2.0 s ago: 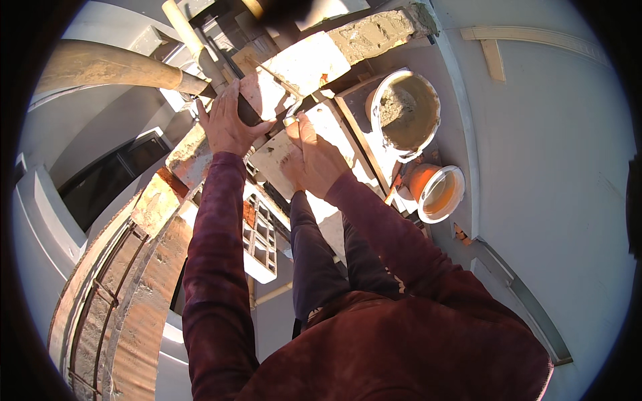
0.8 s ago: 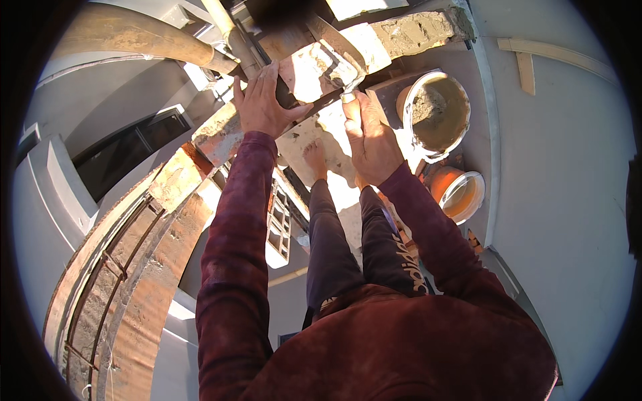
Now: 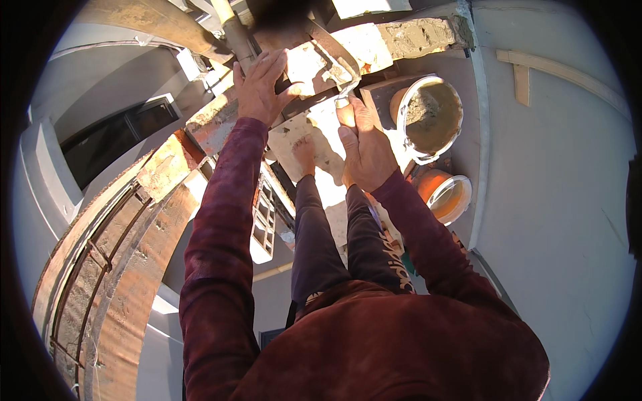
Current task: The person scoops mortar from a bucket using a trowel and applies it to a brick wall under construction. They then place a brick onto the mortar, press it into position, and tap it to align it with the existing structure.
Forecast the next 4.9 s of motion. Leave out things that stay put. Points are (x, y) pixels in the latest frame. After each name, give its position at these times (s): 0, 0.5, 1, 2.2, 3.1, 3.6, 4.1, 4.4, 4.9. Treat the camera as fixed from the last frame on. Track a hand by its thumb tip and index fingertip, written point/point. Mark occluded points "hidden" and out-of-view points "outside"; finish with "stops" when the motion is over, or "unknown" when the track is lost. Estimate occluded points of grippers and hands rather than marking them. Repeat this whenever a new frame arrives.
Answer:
steel masonry trowel: (334, 50) (358, 42) (312, 31) (463, 166) (351, 277) (331, 266) (357, 294) (411, 315) (399, 324)
orange clay brick: hidden hidden hidden (377, 241) (377, 241) (369, 239) (391, 248) (421, 301) (451, 327)
left hand: (294, 89)/(286, 53) (294, 90)/(285, 53) (344, 107)/(335, 73) (251, 243)/(241, 225) (374, 230)/(381, 234) (369, 229)/(375, 243) (384, 246)/(387, 246) (426, 307)/(412, 303) (472, 318)/(441, 333)
right hand: (343, 127)/(353, 100) (374, 114)/(384, 91) (339, 65)/(341, 61) (428, 214)/(429, 208) (348, 272)/(343, 272) (338, 263)/(332, 261) (353, 292)/(349, 291) (387, 326)/(390, 328) (375, 336)/(385, 338)

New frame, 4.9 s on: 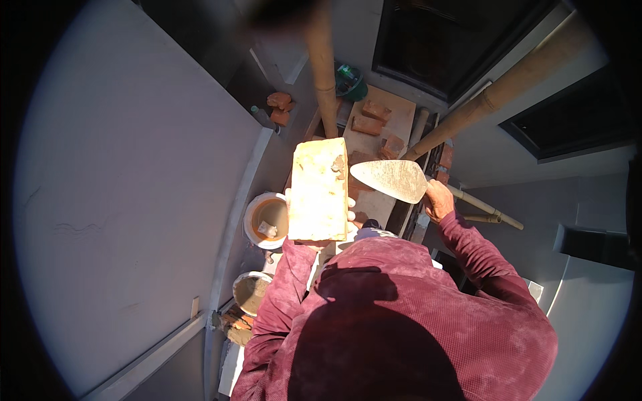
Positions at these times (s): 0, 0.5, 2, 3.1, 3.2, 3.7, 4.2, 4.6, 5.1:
steel masonry trowel: (391, 179) (398, 180) (373, 177) (366, 205) (359, 207) (330, 242) (226, 332) (224, 350) (226, 343)
orange clay brick: (319, 190) (264, 218) (324, 368) (241, 341) stops
left hand: (281, 191)/(339, 186) (244, 234)/(276, 212) (326, 381)/(319, 368) (253, 335)/(245, 347) (255, 335)/(246, 347) (257, 333)/(244, 347) (272, 339)/(260, 357) (265, 336)/(256, 353) (262, 337)/(255, 353)
right hand: (425, 198)/(419, 185) (413, 206)/(414, 207) (380, 180)/(384, 179) (402, 217)/(396, 203) (399, 221)/(391, 205) (364, 244)/(352, 229) (247, 328)/(237, 321) (243, 339)/(231, 338) (245, 333)/(234, 329)

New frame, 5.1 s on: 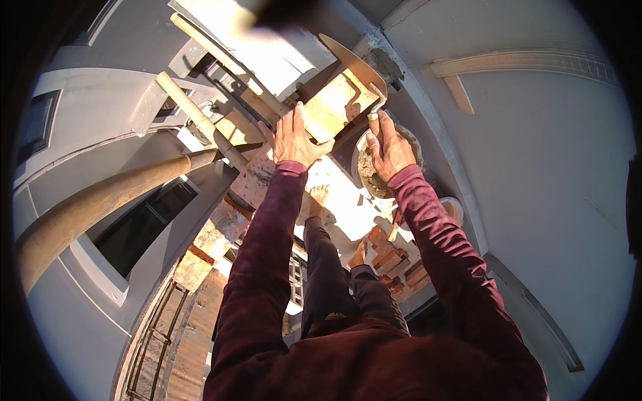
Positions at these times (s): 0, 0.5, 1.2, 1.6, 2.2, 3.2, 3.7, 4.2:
steel masonry trowel: (357, 66) (354, 75) (335, 70) (315, 86) (274, 127) (209, 198) (252, 202) (370, 113)
left hand: (330, 140)/(298, 100) (330, 149)/(292, 108) (340, 156)/(338, 126) (347, 138)/(350, 114) (330, 182)/(301, 156) (327, 183)/(304, 157) (325, 288)/(319, 275) (285, 132)/(300, 109)
right hand: (370, 137)/(380, 114) (369, 146)/(378, 121) (400, 112)/(391, 87) (355, 98)/(351, 89) (314, 141)/(315, 133) (258, 185)/(239, 172) (327, 227)/(315, 208) (413, 117)/(407, 111)

